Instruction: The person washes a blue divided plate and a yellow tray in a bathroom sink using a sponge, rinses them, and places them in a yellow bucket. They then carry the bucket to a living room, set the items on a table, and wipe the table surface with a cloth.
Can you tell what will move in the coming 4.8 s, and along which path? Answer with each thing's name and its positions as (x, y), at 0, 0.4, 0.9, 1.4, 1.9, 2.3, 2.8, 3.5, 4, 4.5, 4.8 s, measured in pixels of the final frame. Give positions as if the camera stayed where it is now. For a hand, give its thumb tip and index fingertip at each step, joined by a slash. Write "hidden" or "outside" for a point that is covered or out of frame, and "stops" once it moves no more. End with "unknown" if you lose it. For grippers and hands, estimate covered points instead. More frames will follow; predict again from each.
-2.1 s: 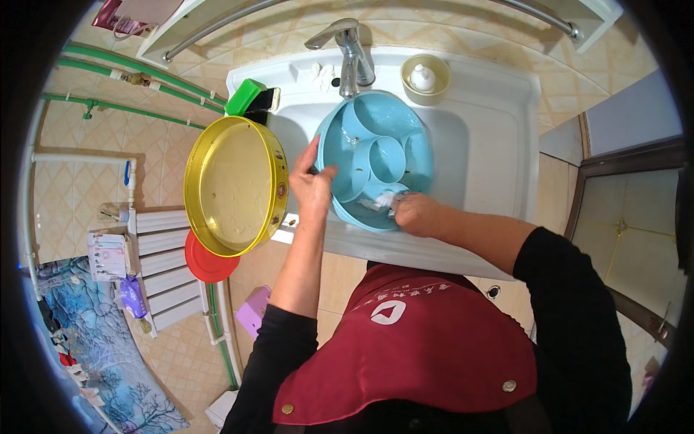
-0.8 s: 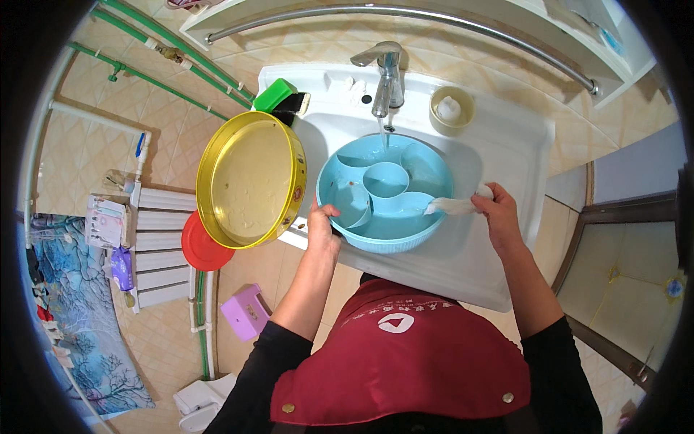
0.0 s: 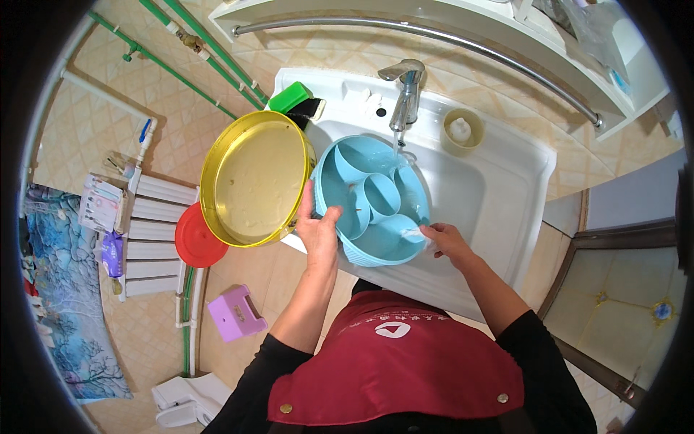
blue divided plate: (371, 200) (348, 195) (346, 189) (386, 204) (404, 194) (409, 196) (389, 186) (407, 196) (408, 197) (408, 200) (410, 205)
small white cloth: (414, 234) (439, 215) (426, 215) hidden hidden hidden hidden hidden hidden hidden hidden
left hand: (337, 212)/(313, 182) (336, 234)/(324, 193) (329, 255)/(333, 233) (340, 228)/(324, 205) (345, 164)/(339, 147) (406, 122)/(415, 128) (389, 126)/(397, 135) (392, 122)/(401, 131) (406, 154)/(411, 164) (422, 182)/(432, 190) (364, 149)/(366, 131)
right hand: (422, 227)/(424, 234) (438, 221)/(444, 211) (430, 216)/(436, 200) (453, 194)/(432, 198) (445, 225)/(440, 215) (427, 235)/(440, 226) (408, 228)/(423, 222) (419, 243)/(443, 239) (418, 246)/(441, 239) (420, 247)/(437, 235) (439, 258)/(439, 243)

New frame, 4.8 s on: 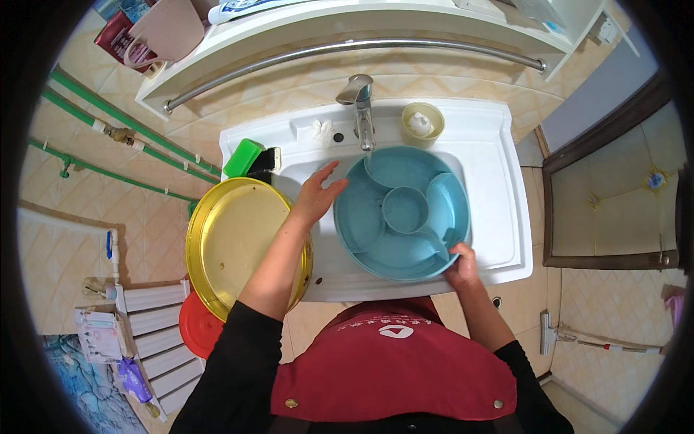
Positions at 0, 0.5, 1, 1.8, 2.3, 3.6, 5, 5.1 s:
blue divided plate: (402, 213) (385, 226) (358, 225) (401, 195) (390, 218) (430, 228) (341, 234) (340, 232)
left hand: (344, 180)/(336, 162) (329, 208)/(317, 186) (300, 221)/(266, 197) (446, 154)/(429, 121) (351, 262)/(319, 230) (360, 251)/(367, 243) (331, 263)/(283, 233) (337, 263)/(290, 230)
right hand: (451, 247)/(444, 234) (447, 212)/(429, 216) (403, 302)/(396, 255) (405, 276)/(397, 260) (470, 218)/(463, 171) (459, 155)/(448, 168) (439, 226)/(430, 217) (440, 226)/(431, 217)

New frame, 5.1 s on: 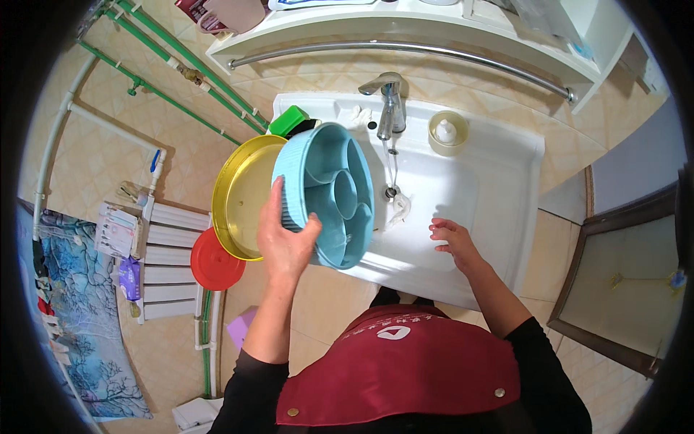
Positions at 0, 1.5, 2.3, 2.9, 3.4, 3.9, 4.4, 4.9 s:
blue divided plate: (324, 195) (224, 172) (229, 169) (232, 164) (304, 214) (375, 263) (378, 265) (380, 269)
small white cloth: (399, 208) (426, 210) hidden hidden (455, 190) (414, 256) (409, 260) (401, 224)
left hand: (314, 220)/(285, 180) (196, 228)/(185, 212) (197, 206)/(196, 181) (200, 204)/(200, 185) (252, 239)/(254, 204) (320, 273)/(328, 236) (321, 271)/(333, 239) (324, 279)/(331, 238)
right hand: (436, 232)/(434, 222) (439, 205)/(431, 198) (462, 197)/(453, 212) (454, 184)/(457, 196) (457, 186)/(469, 178) (425, 268)/(419, 257) (414, 258)/(411, 257) (402, 230)/(406, 218)

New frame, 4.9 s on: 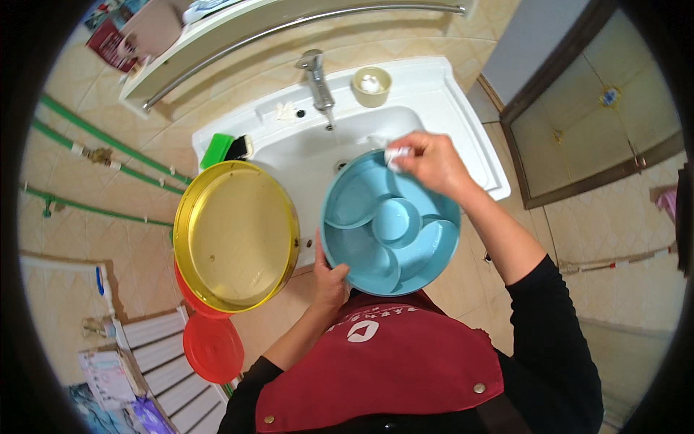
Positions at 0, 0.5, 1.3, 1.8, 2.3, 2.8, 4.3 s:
blue divided plate: (390, 222) (404, 219) (383, 202) (376, 198) (383, 198) (375, 170) (394, 180)
small white cloth: (396, 157) (359, 200) (389, 198) (377, 197) (372, 176) (368, 168) hidden
left hand: (347, 267)/(326, 228) (364, 257)/(344, 216) (344, 241)/(323, 202) (338, 224)/(320, 195) (337, 211)/(323, 182) (338, 198)/(318, 163) (351, 195)/(333, 175)
right hand: (397, 164)/(394, 153) (363, 196)/(361, 193) (396, 194)/(391, 189) (385, 204)/(378, 201) (369, 223)/(365, 220) (366, 209)/(365, 208) (346, 192)/(340, 188)

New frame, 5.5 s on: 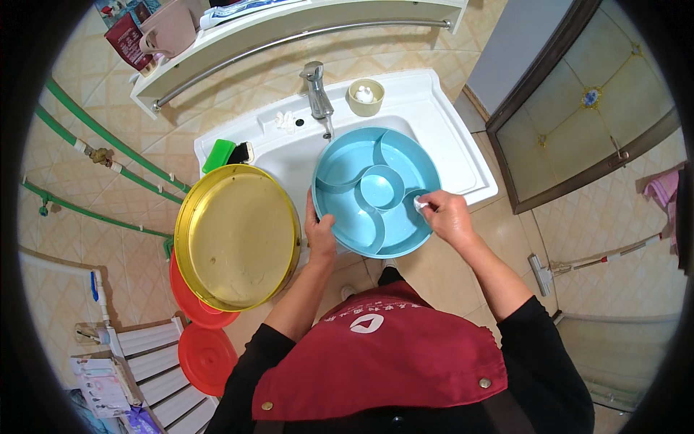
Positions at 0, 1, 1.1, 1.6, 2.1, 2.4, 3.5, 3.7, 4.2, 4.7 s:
blue divided plate: (376, 192) (393, 182) (398, 191) (398, 189) (390, 191) (379, 182) (358, 186) (348, 173) (359, 169) (362, 173)
small white cloth: (420, 204) hidden hidden hidden hidden (458, 178) (464, 180) (450, 199) (424, 205) (428, 152)
left hand: (331, 217)/(317, 187) (361, 192)/(345, 161) (363, 192)/(350, 162) (368, 189)/(350, 156) (338, 203)/(326, 175) (323, 206)/(312, 177) (326, 214)/(307, 201) (326, 205)/(301, 198) (322, 200)/(314, 204) (322, 205)/(324, 200)
right hand: (425, 206)/(422, 200) (414, 230)/(409, 228) (425, 229)/(421, 232) (433, 218)/(431, 214) (430, 217)/(426, 219) (459, 168)/(457, 164) (469, 164)/(458, 163) (451, 163)/(442, 178) (409, 181)/(405, 181) (402, 123)/(396, 143)

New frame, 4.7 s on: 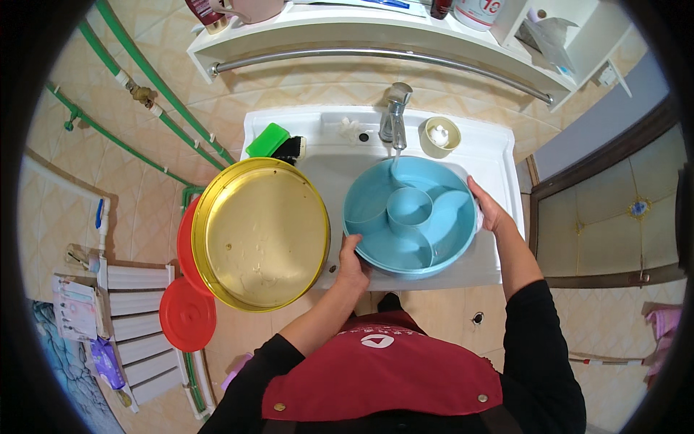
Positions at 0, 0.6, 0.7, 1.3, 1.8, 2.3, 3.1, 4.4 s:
blue divided plate: (410, 216) (417, 216) (422, 222) (399, 201) (419, 222) (418, 249) (421, 251) (425, 253)
small white cloth: (479, 219) (482, 211) (479, 215) (460, 235) (485, 220) (465, 185) (427, 204) (428, 201)
left hand: (359, 234)/(362, 227) (350, 236)/(372, 236) (359, 231)/(376, 230) (384, 236)/(358, 236) (374, 241)/(369, 236) (375, 259)/(363, 229) (382, 257)/(370, 227) (386, 260)/(373, 232)
right hand: (468, 182)/(452, 196) (465, 199)/(456, 193) (462, 190)/(454, 188) (444, 210)/(444, 204) (462, 194)/(457, 203) (467, 187)/(459, 169) (432, 210)/(428, 198) (435, 205)/(431, 200)

